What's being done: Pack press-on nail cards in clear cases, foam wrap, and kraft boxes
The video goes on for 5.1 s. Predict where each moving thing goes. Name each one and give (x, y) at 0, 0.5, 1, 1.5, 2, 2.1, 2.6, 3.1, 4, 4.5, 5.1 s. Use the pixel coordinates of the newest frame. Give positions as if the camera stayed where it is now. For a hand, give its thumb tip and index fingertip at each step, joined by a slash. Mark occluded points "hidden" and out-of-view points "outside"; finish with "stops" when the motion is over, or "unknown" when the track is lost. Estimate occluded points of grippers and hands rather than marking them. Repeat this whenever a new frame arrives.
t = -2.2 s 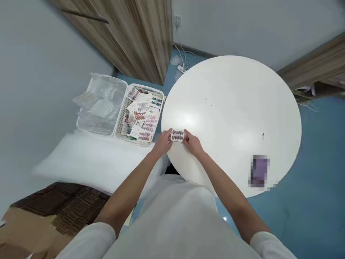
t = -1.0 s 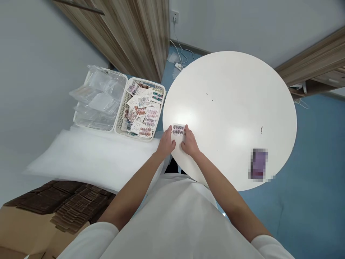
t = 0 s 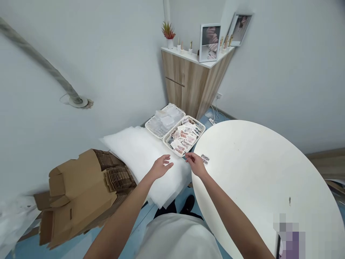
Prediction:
clear plastic hinged case: hidden (167, 120) (169, 122) (195, 153) outside outside (270, 256) (245, 231) (245, 227) (254, 229) (262, 233)
left hand: (173, 163)/(171, 156) (165, 127)/(163, 122) (166, 128)/(165, 122) (187, 149)/(186, 146) (270, 253)/(262, 242) outside/(266, 248) (257, 258)/(251, 238) (238, 228)/(239, 210) (237, 239)/(246, 211) (247, 243)/(252, 216) (258, 248)/(259, 219)
right hand: (188, 158)/(185, 154) (176, 123)/(176, 121) (173, 123)/(174, 123) (202, 158)/(203, 154) outside outside outside (246, 258)/(253, 240) (246, 247)/(254, 228) (254, 250)/(261, 233) (264, 254)/(268, 236)

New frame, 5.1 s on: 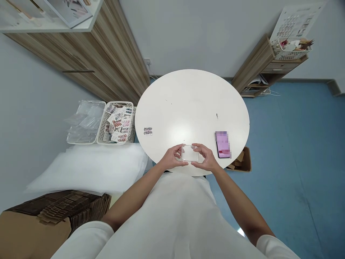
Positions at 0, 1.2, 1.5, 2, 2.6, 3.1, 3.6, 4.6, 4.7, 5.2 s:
clear plastic hinged case: (190, 153) (187, 159) (188, 153) (187, 152) (188, 147) (188, 140) stops
left hand: (188, 164)/(188, 146) (183, 170)/(184, 151) (180, 160)/(181, 147) (181, 158)/(181, 156) (183, 151)/(183, 150) (184, 146)/(183, 142) (183, 148)/(183, 144) (168, 158)/(170, 151) (161, 156)/(163, 149) (143, 138)/(143, 127)
right hand: (193, 164)/(193, 152) (187, 166)/(191, 156) (190, 162)/(192, 151) (197, 147)/(193, 146) (191, 157)/(194, 149) (193, 151)/(194, 144) (195, 154)/(195, 146) (193, 152)/(199, 147) (192, 152)/(200, 147) (154, 138)/(157, 129)

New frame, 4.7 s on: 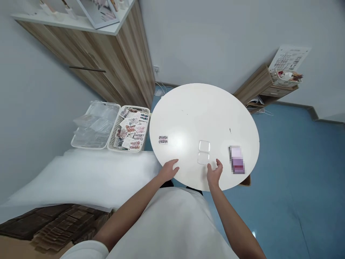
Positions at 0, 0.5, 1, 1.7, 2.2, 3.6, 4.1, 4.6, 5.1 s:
press-on nail card: (163, 140) (163, 140) (163, 140) (169, 148) (199, 163) (203, 157) (204, 156) (209, 164) (219, 174)
clear plastic hinged case: (204, 152) (204, 152) (204, 152) (204, 152) (204, 152) (204, 152) (204, 151) (210, 159) (220, 167)
left hand: (178, 168)/(179, 160) (157, 147)/(158, 135) (160, 145)/(159, 136) (165, 153)/(166, 140) (193, 168)/(195, 155) (198, 164)/(200, 153) (199, 161)/(196, 153) (206, 165)/(203, 163) (214, 174)/(211, 170)
right hand: (209, 165)/(216, 160) (169, 147)/(172, 138) (168, 145)/(169, 135) (173, 153)/(174, 141) (205, 170)/(205, 158) (209, 163)/(207, 154) (212, 162)/(212, 152) (217, 169)/(214, 161) (230, 167)/(224, 160)

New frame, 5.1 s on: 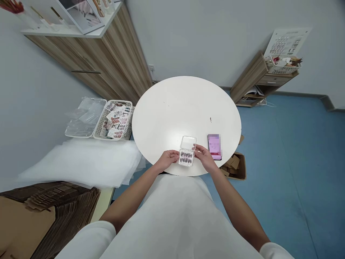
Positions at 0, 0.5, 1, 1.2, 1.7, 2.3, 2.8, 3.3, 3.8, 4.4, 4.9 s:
press-on nail card: (186, 158) (178, 157) (175, 156) (176, 155) (183, 155) (187, 157) (181, 155) (162, 145) (143, 133) (143, 129) (143, 128)
clear plastic hinged case: (187, 151) (179, 151) (175, 155) (175, 155) (183, 155) (187, 157) (181, 154) (161, 145) (143, 132) (142, 128) (143, 128)
left hand: (180, 157)/(181, 155) (171, 156)/(172, 153) (168, 155)/(170, 153) (167, 153)/(170, 152) (178, 158)/(178, 154) (182, 161)/(181, 157) (175, 159)/(173, 151) (157, 149)/(157, 142) (140, 137)/(140, 131) (141, 134)/(139, 128) (139, 142)/(136, 135)
right hand: (196, 151)/(194, 145) (190, 148)/(186, 145) (189, 151)/(183, 148) (183, 156)/(184, 147) (189, 160)/(190, 155) (193, 162)/(195, 152) (186, 163)/(183, 152) (165, 152)/(164, 141) (146, 136)/(149, 130) (143, 135)/(149, 126) (148, 147)/(155, 137)

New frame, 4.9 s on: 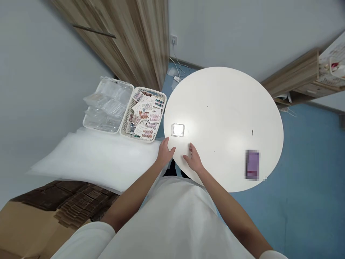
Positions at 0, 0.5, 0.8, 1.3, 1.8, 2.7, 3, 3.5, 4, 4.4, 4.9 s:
white foam wrap sheet: (98, 160) (98, 160) (98, 160) (98, 160) (98, 173) (89, 186) (98, 177) (101, 173) (169, 153) (205, 151) (223, 147)
left hand: (174, 147)/(169, 137) (167, 187)/(165, 178) (154, 194)/(149, 185) (141, 200)/(137, 188) (143, 199)/(124, 183) (136, 201)/(126, 187) (130, 199)/(132, 182) (136, 179)/(124, 178) (162, 153)/(151, 147) unknown
right hand: (185, 156)/(190, 143) (181, 175)/(177, 166) (162, 182)/(160, 170) (150, 162)/(157, 149) (119, 194)/(125, 187) (111, 190)/(117, 183) (121, 182)/(131, 167) (164, 175)/(158, 175) (230, 170)/(225, 164) (235, 178)/(236, 168) (221, 179)/(220, 169)

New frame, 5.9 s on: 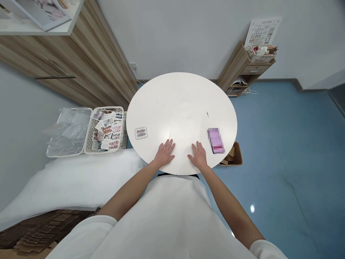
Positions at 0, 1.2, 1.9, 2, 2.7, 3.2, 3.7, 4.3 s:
press-on nail card: (141, 133) (141, 133) (160, 138) (162, 139) (182, 144) (183, 150) stops
clear plastic hinged case: (141, 133) (141, 133) (140, 133) (140, 134) (182, 144) (183, 150) stops
white foam wrap sheet: (185, 129) (177, 130) (177, 130) (177, 130) (177, 130) (177, 130) (177, 130) (181, 133)
left hand: (174, 156)/(176, 146) (158, 149)/(152, 141) (136, 141)/(136, 136) (136, 141)/(136, 136) (176, 153)/(178, 146) (178, 159)/(180, 151) (178, 169)/(179, 162) (177, 163)/(177, 165)
right hand: (190, 155)/(192, 145) (181, 147)/(179, 138) (143, 141)/(145, 131) (143, 141)/(146, 131) (192, 155)/(188, 146) (191, 160)/(187, 152) (188, 167)/(187, 165) (188, 169)/(188, 161)

